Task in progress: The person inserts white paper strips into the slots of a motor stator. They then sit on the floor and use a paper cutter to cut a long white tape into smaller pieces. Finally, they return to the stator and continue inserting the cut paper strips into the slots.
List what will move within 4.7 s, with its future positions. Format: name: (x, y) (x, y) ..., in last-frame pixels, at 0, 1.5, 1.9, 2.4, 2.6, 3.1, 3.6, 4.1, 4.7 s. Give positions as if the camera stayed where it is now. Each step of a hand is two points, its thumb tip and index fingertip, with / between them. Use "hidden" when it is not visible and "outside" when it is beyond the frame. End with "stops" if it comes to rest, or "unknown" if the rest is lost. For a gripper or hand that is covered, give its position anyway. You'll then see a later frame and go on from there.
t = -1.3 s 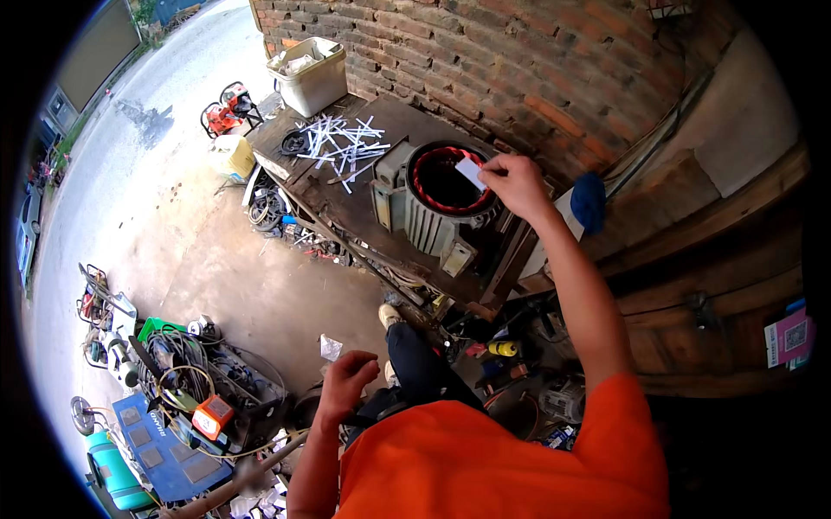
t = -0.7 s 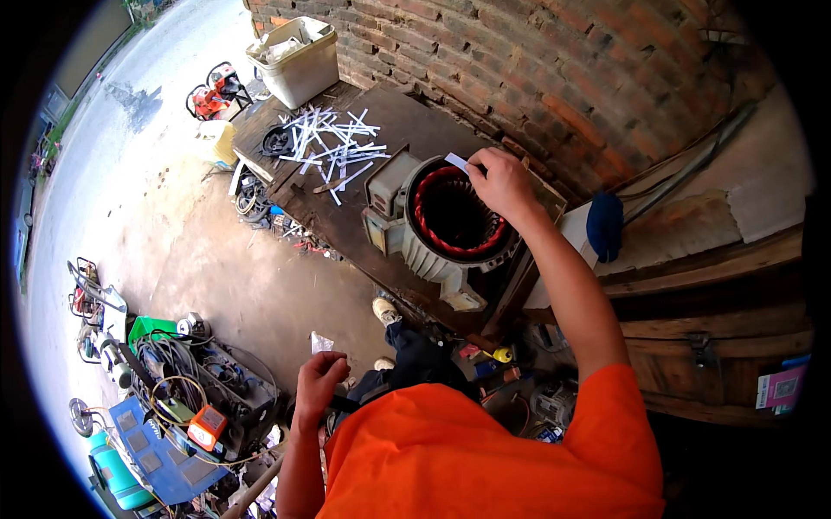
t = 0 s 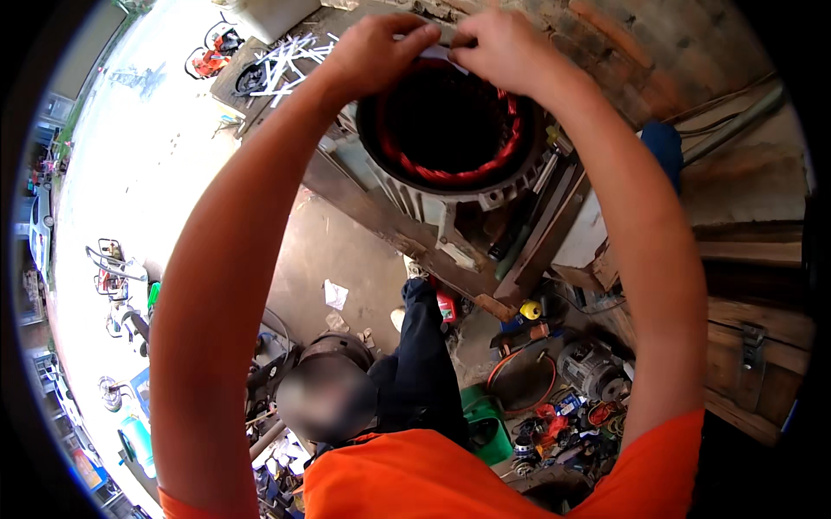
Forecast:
small white paper piece: (436, 53) (479, 58) (473, 46) (479, 46) (480, 46) (475, 48) (465, 53) (448, 55) (448, 59)
left hand: (431, 37)/(423, 32) (422, 28)/(416, 42) (418, 26)/(412, 41) (420, 27)/(411, 42) (418, 28)/(410, 41) (418, 30)/(410, 43) (440, 50)/(440, 38) (430, 47)/(423, 38) (426, 53)/(423, 38)
right hand: (458, 59)/(462, 56) (488, 52)/(483, 48) (490, 43)/(489, 41) (487, 45)/(486, 43) (487, 46)/(486, 43) (479, 51)/(478, 47) (462, 55)/(476, 56) (474, 60)/(473, 60) (472, 65)/(468, 63)

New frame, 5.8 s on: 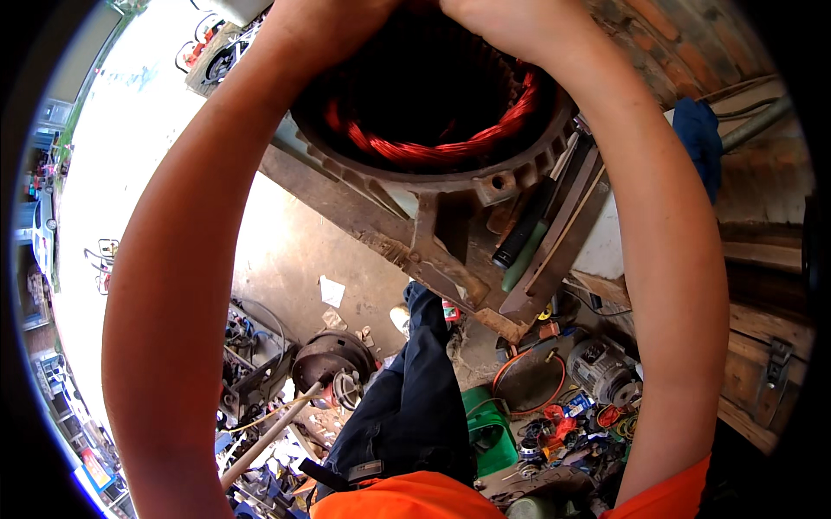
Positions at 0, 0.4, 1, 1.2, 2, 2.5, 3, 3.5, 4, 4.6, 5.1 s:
small white paper piece: hidden hidden hidden outside (442, 7) (445, 8) (440, 8) (450, 19) (461, 25) (464, 34) (472, 51)
left hand: outside outside/(382, 1) outside outside outside outside outside outside outside (371, 8)/(396, 9) (371, 23)/(391, 16)
right hand: outside outside (457, 1)/outside (461, 1)/outside outside (471, 7)/(465, 2) (462, 16)/(458, 13) (464, 22)/(460, 16) (474, 26)/(479, 17) (476, 41)/(486, 35) (481, 55)/(488, 52)

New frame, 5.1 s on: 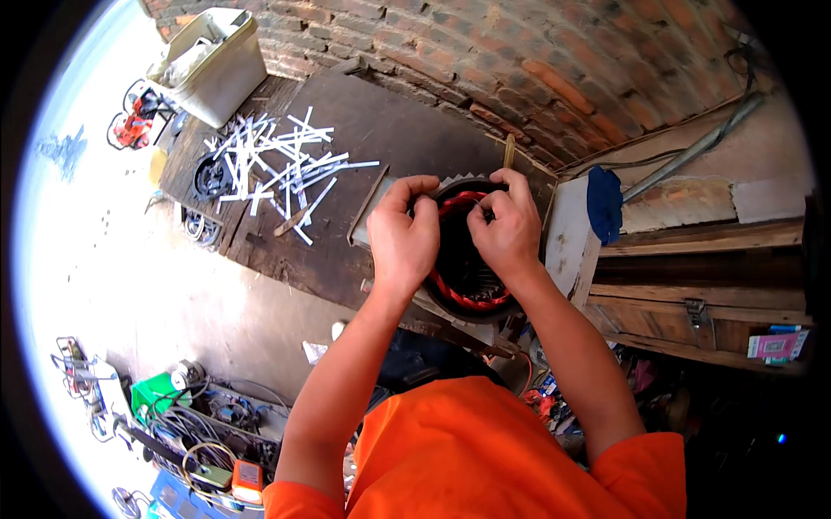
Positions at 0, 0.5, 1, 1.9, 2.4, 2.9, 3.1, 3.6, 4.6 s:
small white paper piece: (478, 204) (474, 207) (476, 296) (531, 473) (531, 494) (563, 494) (579, 493) (585, 497) (623, 504)
left hand: (422, 196)/(430, 184) (409, 196)/(412, 185) (460, 308)/(480, 273) (515, 477)/(535, 473) (529, 493)/(534, 488) (563, 494)/(562, 493) (579, 493)/(578, 494) (584, 498)/(585, 497) (625, 505)/(627, 505)
right hand: (483, 206)/(489, 206) (483, 212)/(488, 212) (490, 321)/(493, 312) (528, 477)/(527, 476) (518, 510)/(521, 503) (562, 502)/(554, 501) (578, 500)/(569, 500) (584, 502)/(576, 500) (620, 503)/(617, 502)

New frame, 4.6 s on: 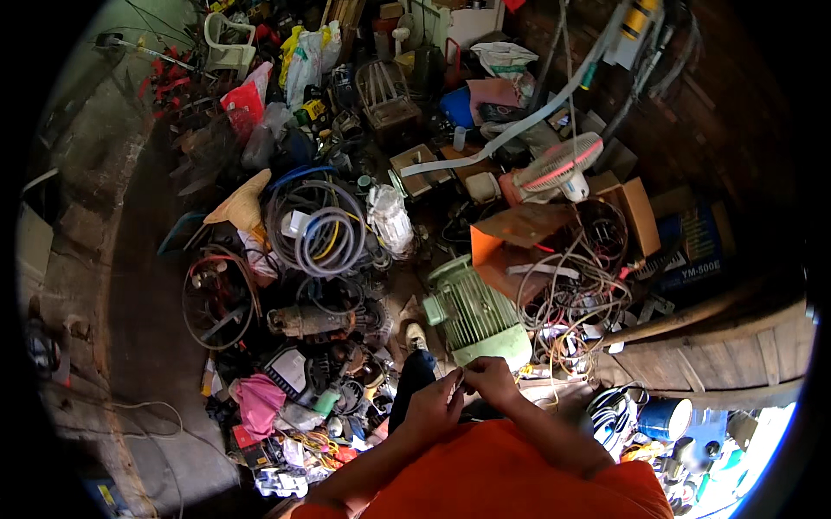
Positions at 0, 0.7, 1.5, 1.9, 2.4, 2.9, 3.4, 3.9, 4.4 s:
small white paper piece: (461, 379) (442, 183) (472, 93) (488, 108) (454, 131) (422, 155) (392, 179) (380, 182) (365, 180)
left hand: (461, 395)/(459, 370) (355, 237)/(353, 232) (385, 117)/(381, 121) (384, 102)/(380, 105) (384, 88)/(382, 90) (401, 111)/(402, 113) (397, 118)/(408, 120) (417, 94)/(424, 94) (448, 90)/(450, 88)
right hand: (463, 376)/(463, 378) (449, 187)/(448, 192) (476, 92)/(476, 94) (488, 106)/(489, 109) (500, 138)/(496, 135) (447, 143)/(444, 145) (391, 178)/(387, 176) (378, 180)/(375, 180) (363, 176)/(363, 177)

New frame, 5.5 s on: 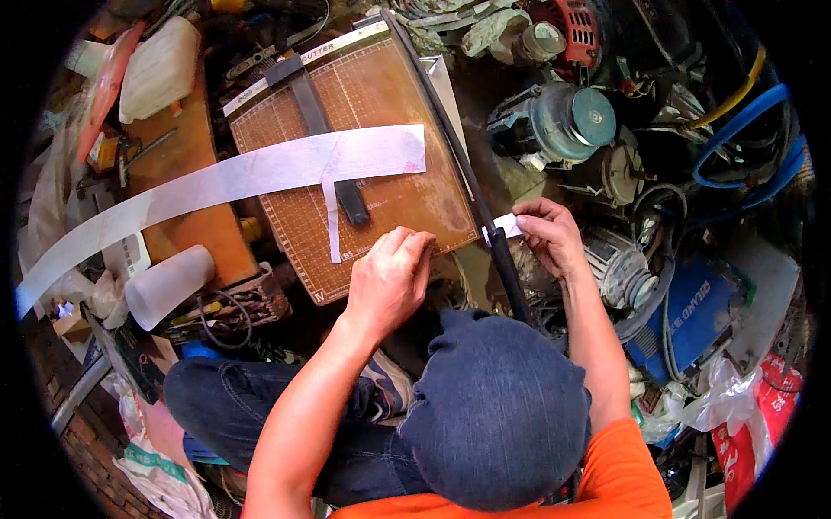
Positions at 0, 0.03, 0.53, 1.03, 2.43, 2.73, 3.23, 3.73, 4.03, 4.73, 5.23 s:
small white paper piece: (504, 227) (503, 227) (471, 226) (469, 227) (485, 156) (338, 81) (150, 116) (179, 174) stops
long white paper tape: (214, 184) (214, 184) (214, 184) (214, 184) (107, 227) (67, 246) hidden hidden hidden hidden hidden
left hand: (426, 254)/(428, 239) (425, 253)/(428, 238) (432, 266)/(460, 230) (428, 266)/(454, 226) (321, 203)/(305, 139) (329, 188)/(309, 129) (112, 224)/(101, 187) (126, 242)/(119, 211) unknown
right hand: (527, 217)/(518, 206) (525, 217)/(517, 206) (487, 213)/(481, 195) (484, 214)/(478, 208) (529, 148)/(520, 143) (507, 5)/(491, 8) (180, 69)/(190, 64) (184, 186)/(199, 148) (243, 175)/(245, 145) (224, 384)/(244, 359) (215, 289)/(231, 272)

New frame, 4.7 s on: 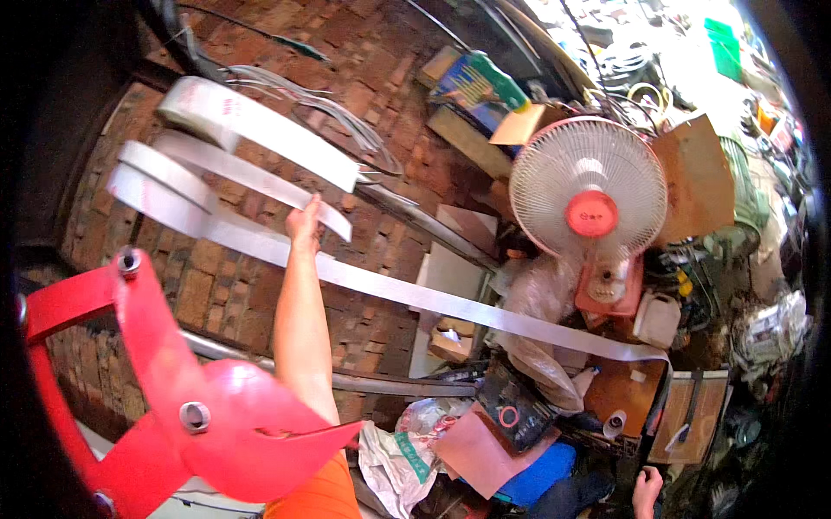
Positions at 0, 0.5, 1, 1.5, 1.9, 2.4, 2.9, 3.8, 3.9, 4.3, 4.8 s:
long white paper tape with red marks: (260, 179) (365, 218) (682, 328) (697, 384) (671, 405) (662, 493) (699, 406) (680, 420) (666, 440) (694, 403) (658, 451)
left hand: (315, 195)/(317, 203) (490, 263)/(492, 275) (714, 382)/(711, 382) (713, 441)/(716, 431) (681, 465)/(700, 451) (683, 458)/(697, 451) stops
right hand: (639, 469)/(642, 465) (660, 444)/(659, 440) (708, 408)/(724, 377) (736, 447)/(733, 451) (719, 448)/(717, 447) (711, 448)/(707, 452) (715, 445)/(713, 444) (710, 447)/(707, 447) (710, 448)/(708, 447) (709, 446)/(707, 446) (708, 456)/(707, 459)

